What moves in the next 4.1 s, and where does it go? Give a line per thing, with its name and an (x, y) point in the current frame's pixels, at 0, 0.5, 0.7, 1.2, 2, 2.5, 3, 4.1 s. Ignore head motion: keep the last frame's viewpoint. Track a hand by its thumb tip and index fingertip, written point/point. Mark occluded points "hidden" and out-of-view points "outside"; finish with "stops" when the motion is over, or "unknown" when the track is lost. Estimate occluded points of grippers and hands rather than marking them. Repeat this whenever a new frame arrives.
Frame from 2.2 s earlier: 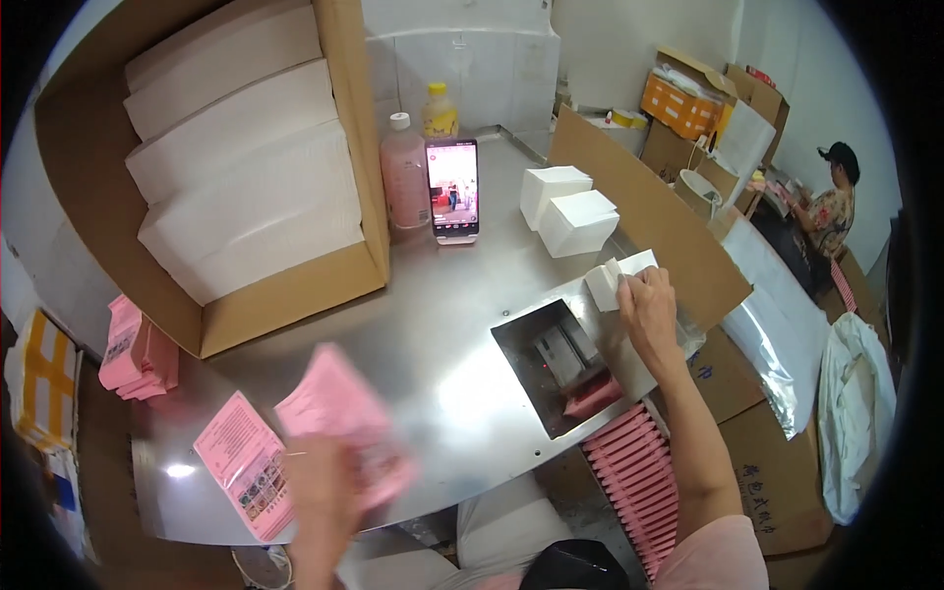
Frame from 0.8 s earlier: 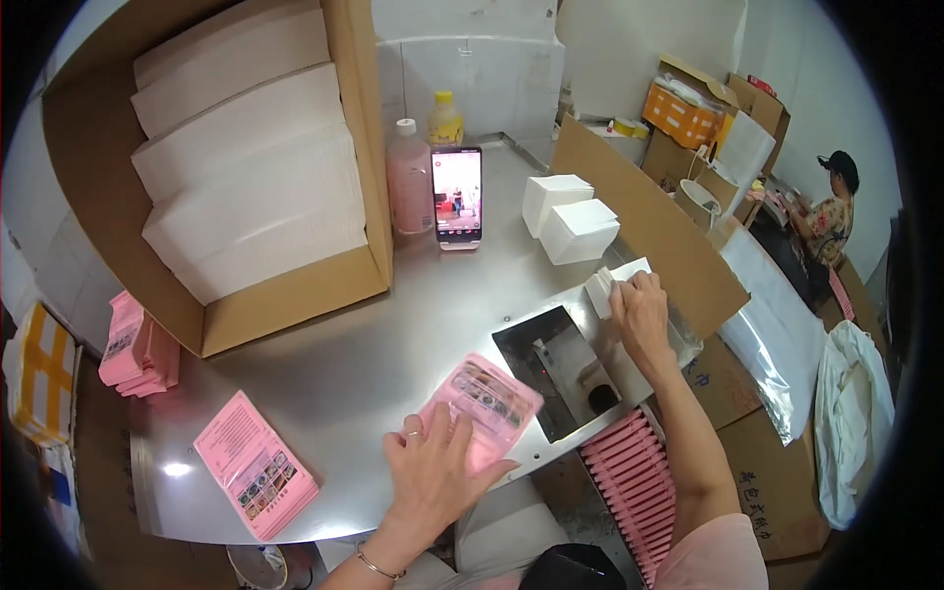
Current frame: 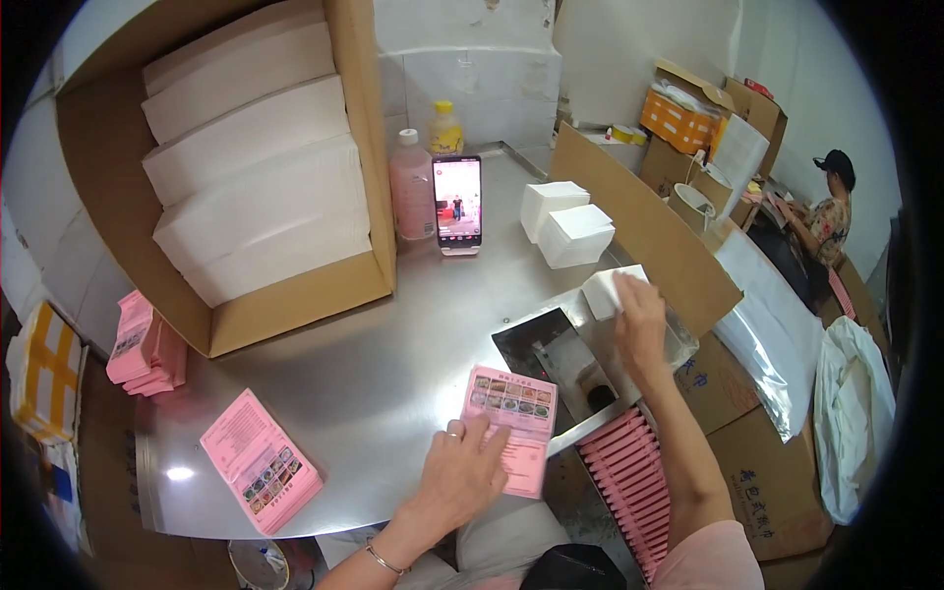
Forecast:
pink printed tissue wrapper: (506, 431) (500, 382) (533, 384) (577, 381) hidden hidden hidden hidden
pink printed tissue wrapper: (261, 459) (261, 459) (261, 459) (258, 458) (472, 399) (459, 421) (491, 427) (548, 378)
left hand: (501, 463)/(501, 434) (477, 471)/(475, 409) (460, 506)/(471, 473) (260, 478)/(255, 468) (499, 452)/(463, 392) (482, 458)/(452, 418) (498, 452)/(474, 432) (304, 489)/(301, 457)
right hand: (615, 307)/(611, 279) (500, 387)/(500, 378) (551, 389)/(553, 384) (608, 297)/(612, 298) (469, 438)/(461, 428) (605, 298)/(609, 300) (624, 308)/(619, 284) (506, 274)/(500, 227)

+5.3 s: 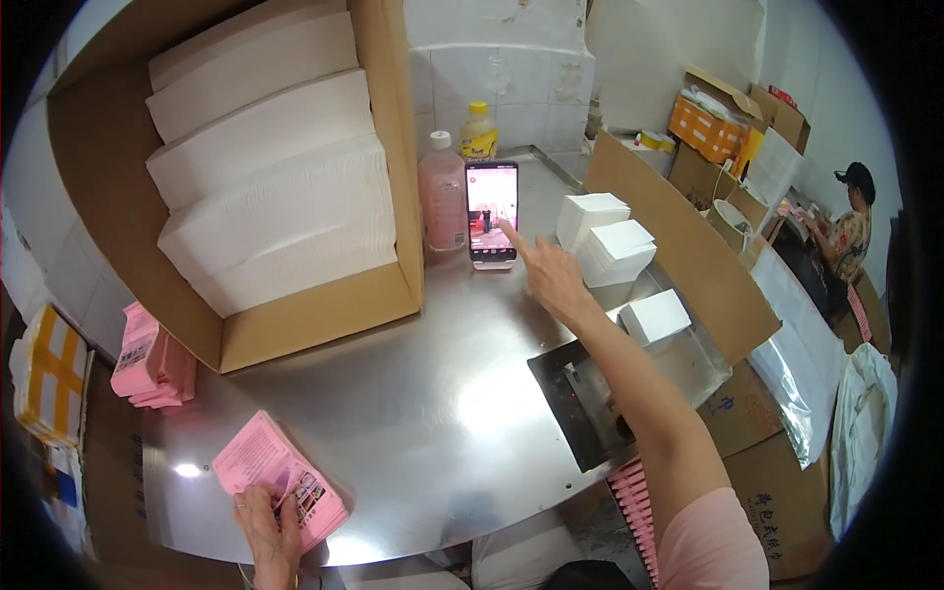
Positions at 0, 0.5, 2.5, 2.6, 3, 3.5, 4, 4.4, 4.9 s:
pink printed tissue wrapper: (277, 479) (277, 479) (277, 479) (277, 479) (277, 479) (277, 479) (273, 474) (463, 446) (468, 442)
left hand: (288, 505)/(280, 500) (287, 502)/(278, 497) (289, 506)/(280, 503) (287, 506)/(278, 502) (284, 498)/(273, 494) (292, 503)/(283, 500) (278, 494)/(274, 492) (473, 475)/(466, 465) (488, 472)/(483, 467)
right hand: (539, 264)/(503, 220) (534, 265)/(499, 221) (568, 243)/(556, 199) (577, 256)/(568, 217) (547, 286)/(526, 248) (528, 252)/(490, 221) (629, 314)/(639, 289) (635, 324)/(643, 323) (649, 323)/(650, 305)

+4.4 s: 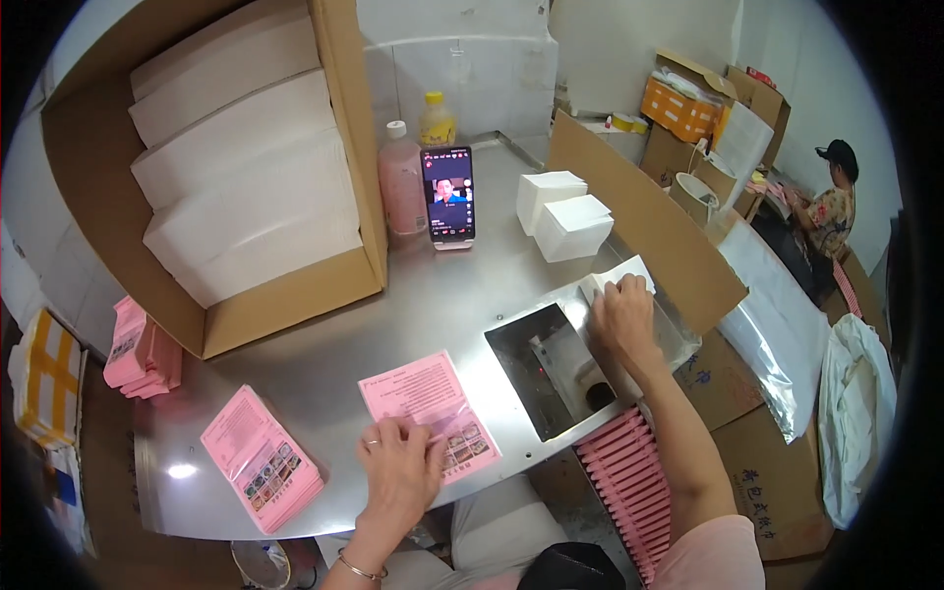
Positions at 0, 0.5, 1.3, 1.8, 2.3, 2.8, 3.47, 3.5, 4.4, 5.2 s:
pink printed tissue wrapper: (429, 417) (435, 414) (452, 413) (470, 415) (468, 390) (521, 377) (578, 374) (578, 374) hidden hidden
pink printed tissue wrapper: (261, 457) (261, 457) (261, 457) (261, 457) (261, 457) (261, 457) (262, 443) (272, 436) (443, 401) (435, 414)
left hand: (440, 446)/(432, 436) (455, 443)/(449, 438) (475, 455)/(447, 415) (489, 451)/(456, 417) (484, 456)/(472, 393) (474, 487)/(479, 457) (259, 457)/(260, 445) (267, 455)/(267, 441) (479, 452)/(449, 399) (462, 451)/(419, 414)
right hand: (601, 297)/(609, 296) (615, 295)/(615, 278) (573, 313)/(581, 292) (616, 305)/(614, 294) (468, 416)/(462, 390) (529, 373)/(530, 376) (612, 310)/(620, 316) (613, 309)/(620, 316) (462, 440)/(452, 423) (614, 312)/(613, 313)

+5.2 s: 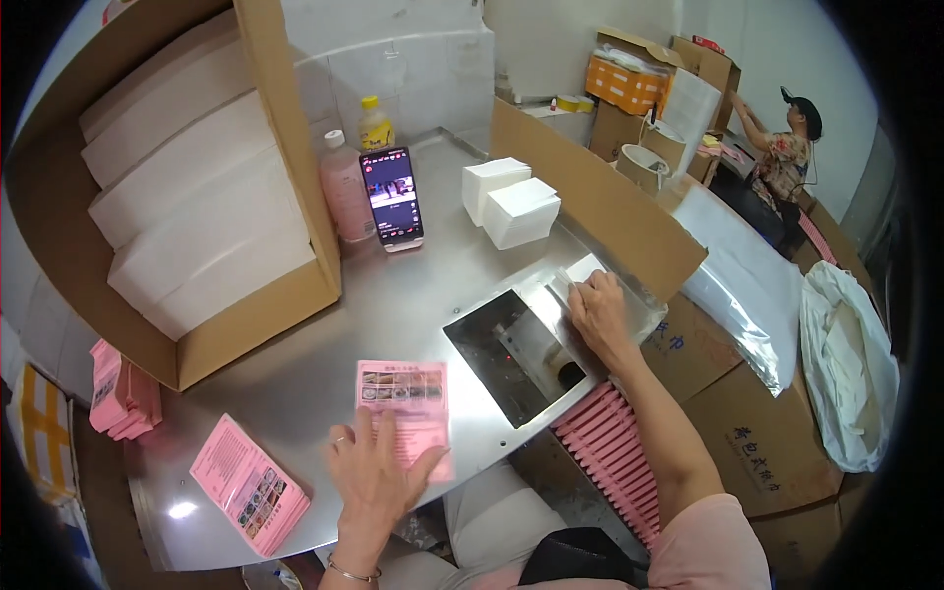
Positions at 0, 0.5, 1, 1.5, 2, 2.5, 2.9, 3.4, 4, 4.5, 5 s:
pink printed tissue wrapper: (404, 417) (446, 416) (502, 375) (539, 354) hidden hidden hidden hidden hidden hidden hidden
pink printed tissue wrapper: (249, 484) (249, 484) (249, 484) (249, 484) (249, 484) (245, 478) (401, 429) (415, 428) (414, 427) (417, 421) (397, 430)
short white tissue stack: (577, 280) (577, 280) (577, 280) (544, 309) (520, 184) hidden hidden hidden hidden hidden hidden
left hand: (438, 451)/(389, 419) (440, 468)/(424, 417) (425, 501)/(419, 467) (252, 493)/(236, 476) (255, 498)/(248, 490) (247, 499)/(241, 498) (413, 458)/(412, 443) (430, 450)/(428, 443) (432, 446)/(426, 435) (452, 472)/(401, 414) (425, 460)/(402, 428)
right hand: (574, 292)/(574, 293) (470, 474)/(449, 458) (514, 370)/(516, 365) (560, 332)/(562, 320) (532, 206)/(524, 186) (514, 217)/(520, 212) (514, 216)/(522, 213) (514, 212)/(525, 215) (522, 214)/(524, 207) (443, 440)/(423, 414) (510, 161)/(510, 163)

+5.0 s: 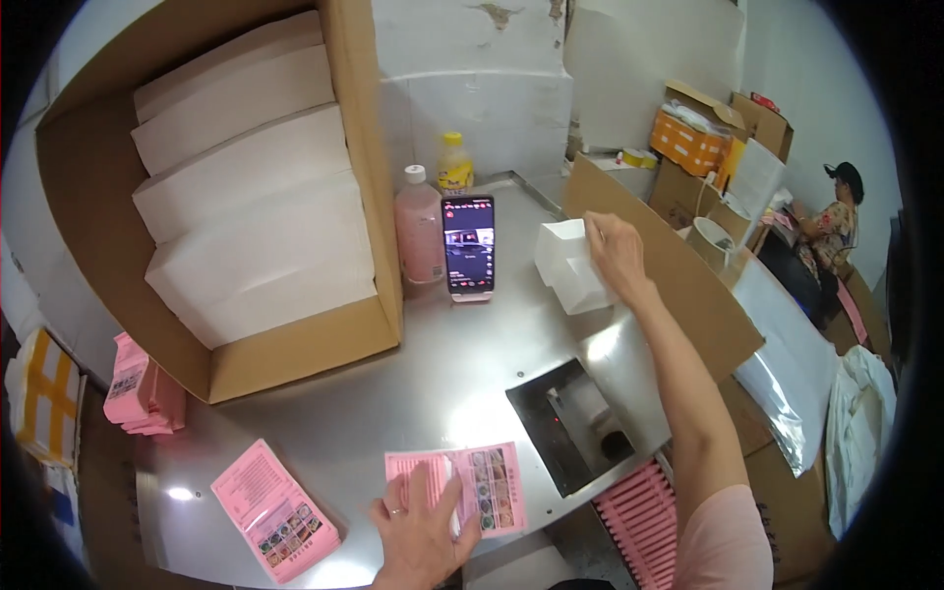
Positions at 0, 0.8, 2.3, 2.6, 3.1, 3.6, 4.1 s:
pink printed tissue wrapper: (456, 491) (450, 479) (504, 509) (483, 477) (593, 463) (593, 463) hidden
pink printed tissue wrapper: (274, 510) (274, 510) (274, 510) (274, 510) (274, 510) (278, 509) (418, 495)
white tissue stack: (584, 280) (628, 349) (636, 355) stops
tall white tissue stack: (561, 246) (598, 314) (615, 309) stops
left hand: (467, 515)/(451, 482) (467, 515)/(437, 482) (493, 525)/(497, 488) (504, 516)/(498, 467) (346, 550)/(343, 535) (274, 513)/(269, 501) (430, 526)/(434, 508)
right hand: (590, 222)/(589, 224) (601, 282)/(611, 295) (585, 422)/(573, 398) (490, 480)/(473, 456) (612, 395)/(611, 376) (636, 350)/(640, 350) (650, 356)/(647, 339)

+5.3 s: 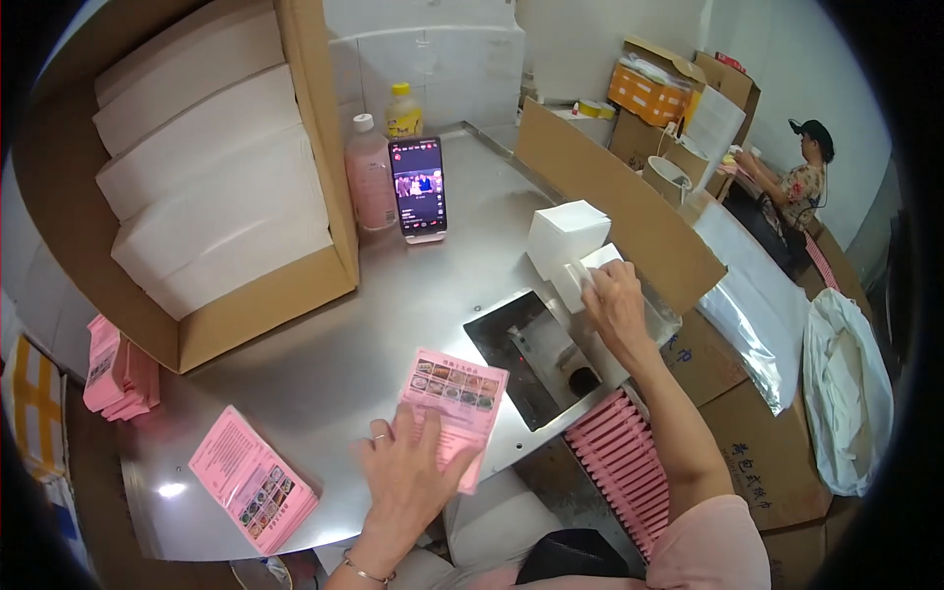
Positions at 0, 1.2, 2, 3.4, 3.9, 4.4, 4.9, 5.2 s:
pink printed tissue wrapper: (447, 417) (474, 382) (561, 372) hidden hidden hidden hidden hidden
pink printed tissue wrapper: (252, 479) (252, 479) (260, 447) (490, 436) (476, 379) (551, 369) hidden hidden
pink printed tissue wrapper: hidden hidden hidden (256, 478) (256, 478) (255, 471) (484, 426) (463, 401)
folded white tissues: hidden hidden hidden hidden hidden hidden (543, 311) (427, 420)
left hand: (469, 456)/(433, 421) (478, 461)/(477, 445) (259, 475)/(257, 469) (475, 461)/(455, 425) (463, 470)/(447, 407) (255, 495)/(246, 485) (488, 466)/(478, 443) (492, 464)/(453, 404)
right hand: (590, 288)/(588, 278) (476, 385)/(455, 337) (590, 286)/(590, 284) (582, 323)/(576, 301) (478, 388)/(473, 370) (589, 300)/(593, 290) (557, 348)/(551, 325) (466, 435)/(456, 412)

